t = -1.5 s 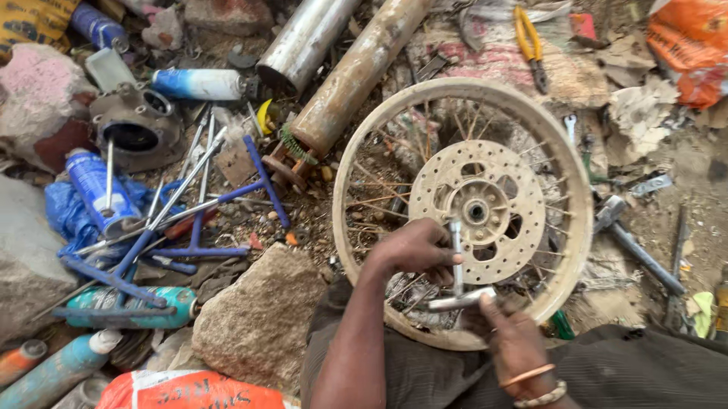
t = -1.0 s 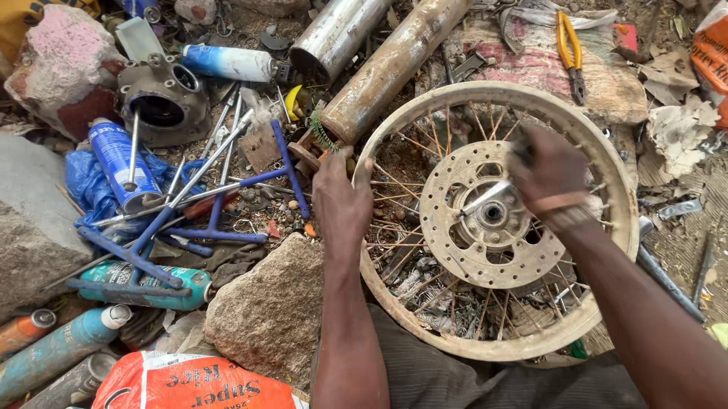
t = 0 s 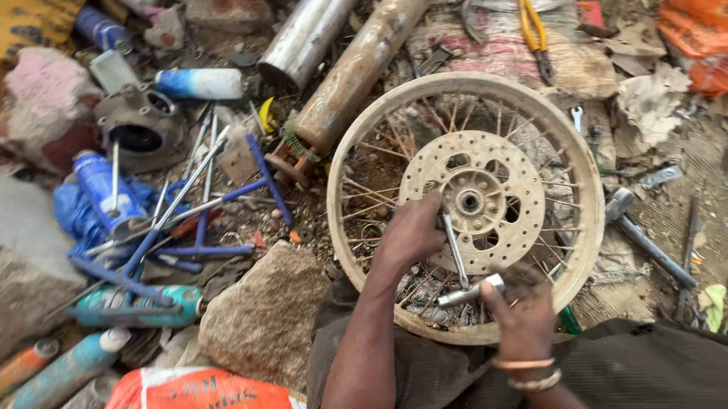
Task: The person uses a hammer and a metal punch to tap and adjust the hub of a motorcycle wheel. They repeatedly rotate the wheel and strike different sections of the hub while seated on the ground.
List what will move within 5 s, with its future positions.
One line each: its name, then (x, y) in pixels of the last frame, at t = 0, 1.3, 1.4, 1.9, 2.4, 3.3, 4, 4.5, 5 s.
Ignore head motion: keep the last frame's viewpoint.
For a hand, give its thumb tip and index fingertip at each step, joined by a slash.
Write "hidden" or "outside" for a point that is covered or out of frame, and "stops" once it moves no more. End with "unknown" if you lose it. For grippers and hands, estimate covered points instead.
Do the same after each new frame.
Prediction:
spoked motorcycle wheel with brake disc: (468, 204) (468, 204) (468, 204) (468, 204) (468, 204) (455, 199) (451, 202) stops
silver T-handle socket wrench: (464, 279) (417, 280) (424, 308) (547, 287) (652, 269) (640, 260) stops
thin dark hex key: (445, 218) (417, 226) (415, 237) hidden hidden (400, 199) (383, 189) (399, 204) (415, 219)
left hand: (439, 233)/(441, 212) (420, 216)/(421, 209) (416, 215)/(414, 208) (414, 224)/(404, 204) (365, 174)/(335, 165) (406, 232)/(396, 189) (367, 168)/(357, 188) (445, 172)/(439, 163) (426, 236)/(422, 239)
right hand: (489, 288)/(510, 265) (419, 324)/(403, 308) (424, 342)/(409, 326) (618, 294)/(601, 271) (546, 271)/(545, 235) (500, 312)/(492, 289) (502, 333)/(485, 309) (505, 324)/(491, 302) (503, 322)/(492, 307)

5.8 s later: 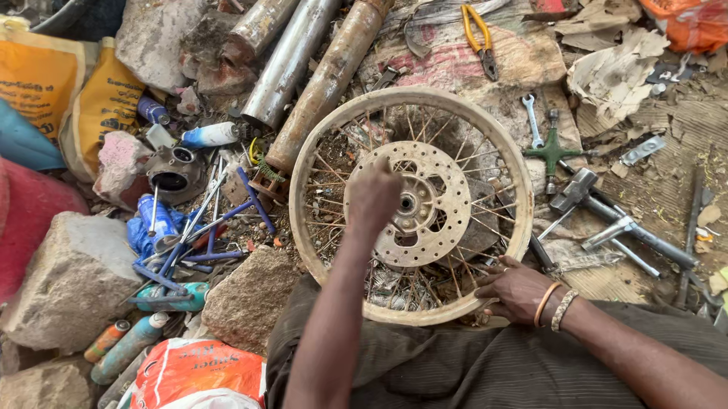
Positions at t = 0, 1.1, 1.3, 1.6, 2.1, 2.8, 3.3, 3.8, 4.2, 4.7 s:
thin dark hex key: hidden (382, 203) (386, 203) (369, 181) (364, 204) (474, 268) (475, 251) (477, 232) (478, 217) hidden
left hand: (399, 182)/(392, 191) (390, 204)/(377, 199) (375, 204)/(374, 201) (378, 203)/(369, 204) (378, 206)/(378, 203) (460, 266)/(464, 261) (414, 243)/(393, 217) (365, 217)/(357, 208) (377, 221)/(373, 215) (430, 244)/(432, 234)
right hand: (484, 313)/(478, 298) (484, 311)/(479, 296) (485, 312)/(480, 296) (487, 312)/(482, 298) (487, 314)/(482, 298) (483, 270)/(478, 260) (506, 258)/(494, 266) (483, 230)/(478, 230) (485, 225)/(485, 226) (461, 241)/(458, 241)

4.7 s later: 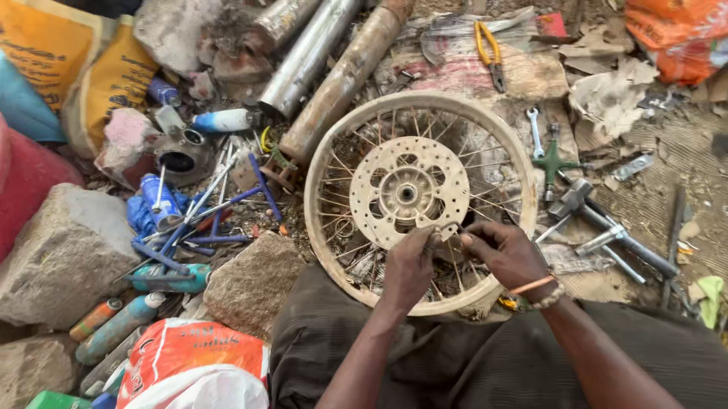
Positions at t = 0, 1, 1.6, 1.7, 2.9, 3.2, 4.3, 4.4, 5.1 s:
spoked motorcycle wheel with brake disc: (412, 198) (413, 197) (413, 194) (412, 194) (458, 202) (455, 205) (465, 207) stops
steel hammer with metal handle: (605, 224) (605, 224) (605, 224) (605, 224) (605, 224) (601, 220) (622, 247) (624, 255) (672, 180)
left hand: (436, 240)/(438, 230) (238, 368)/(227, 358) (336, 220)/(296, 209) (339, 207)/(291, 198) (441, 271)/(442, 265) (355, 236)/(368, 225) (349, 208)/(351, 222) (351, 207)/(349, 220) (363, 207)/(364, 213)
right hand: (465, 239)/(460, 241) (514, 211)/(503, 222) (530, 196)/(538, 206) (525, 199)/(531, 209) (448, 266)/(444, 271) (592, 207)/(594, 216) (583, 234)/(580, 239) (586, 231)/(584, 240) (638, 191)/(630, 191)

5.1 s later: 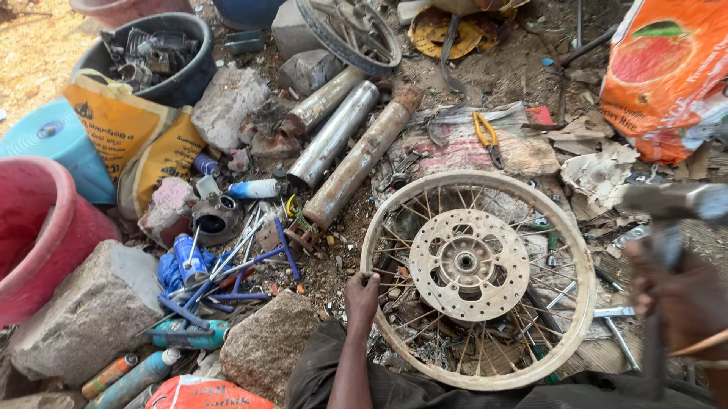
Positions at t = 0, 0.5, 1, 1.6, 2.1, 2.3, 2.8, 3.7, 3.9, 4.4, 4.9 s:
steel hammer with metal handle: (665, 250) (546, 278) (513, 297) (517, 294) (497, 297) (524, 295) (529, 295) (513, 290) (519, 297) (527, 294) (527, 295)
left hand: (377, 272)/(378, 278) (379, 276)/(377, 283) (376, 280)/(376, 280) (375, 290)/(368, 286) stops
right hand: (635, 260)/(628, 260) (523, 295)/(530, 301) (496, 309)/(505, 313) (510, 310)/(526, 307) (496, 313)/(508, 307) (506, 314)/(516, 309) (509, 312)/(521, 308) (508, 310)/(520, 307) (502, 307)/(513, 306) (507, 306)/(512, 302) (508, 308)/(512, 298)

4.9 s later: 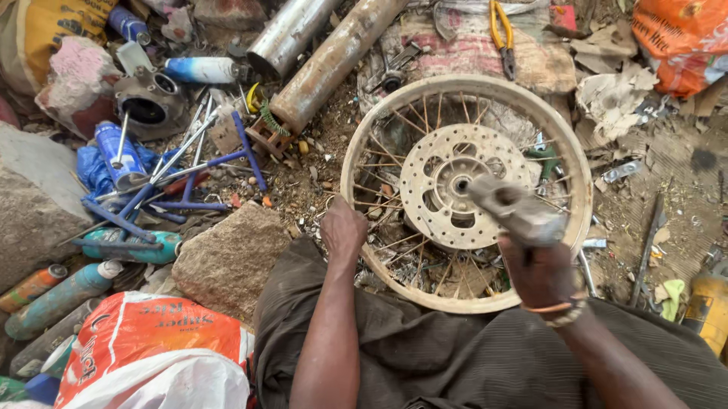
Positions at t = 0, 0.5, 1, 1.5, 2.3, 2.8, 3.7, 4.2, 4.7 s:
spoked motorcycle wheel with brake disc: (464, 189) (461, 189) (453, 191) (476, 198) (483, 207) (476, 199) (464, 190) stops
steel hammer with metal handle: (522, 224) (612, 198) (625, 236) (609, 245) stops
left hand: (349, 205)/(342, 198) (344, 195)/(343, 188) (352, 191)/(358, 185) (434, 253)/(432, 239) (363, 408)/(359, 383) (347, 394)/(342, 390) (418, 193)/(418, 190) (434, 213)/(446, 174) (441, 217)/(450, 180)
right hand: (497, 236)/(500, 225) (597, 209)/(617, 200) (612, 223)/(618, 206) (443, 272)/(439, 240) (500, 237)/(490, 218) (481, 250)/(484, 240) (487, 244)/(489, 235) (464, 219)/(464, 210) (466, 221)/(462, 209)

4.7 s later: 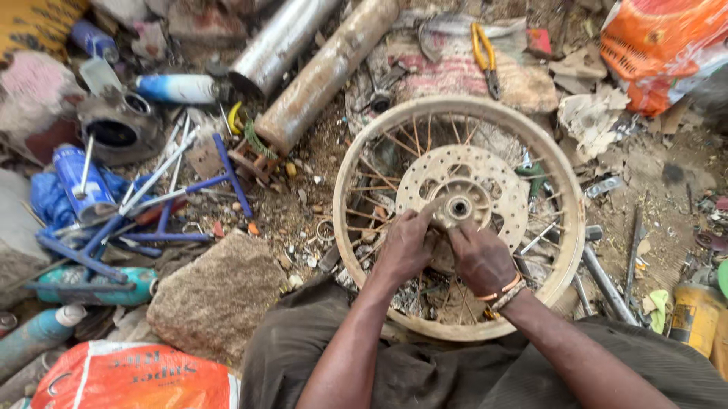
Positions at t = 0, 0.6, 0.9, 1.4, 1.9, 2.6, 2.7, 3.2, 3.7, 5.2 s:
thin dark hex key: (444, 229) (446, 231) (444, 231) (446, 232) (452, 245) (447, 251) (449, 250) (452, 249) (453, 244) (466, 240)
dark metal punch bar: (536, 258) (536, 258) (536, 258) (536, 258) (536, 258) (536, 258) (536, 258) (536, 258) hidden (509, 231)
left hand: (433, 239)/(441, 201) (442, 237)/(445, 221) (442, 237)/(441, 231) (444, 239)/(440, 231) (432, 244)/(432, 231) (430, 249)/(427, 237) (431, 248)/(428, 236) (436, 245)/(431, 233) (438, 242)/(432, 231) (462, 233)/(457, 221)
right hand: (458, 241)/(453, 229) (452, 237)/(455, 236) (452, 231)/(455, 243) (456, 233)/(461, 246) (541, 220)/(539, 214) (514, 274)/(509, 251) (514, 271)/(509, 256) (514, 285)/(515, 281) (556, 305)/(555, 302) (513, 246)/(498, 261)

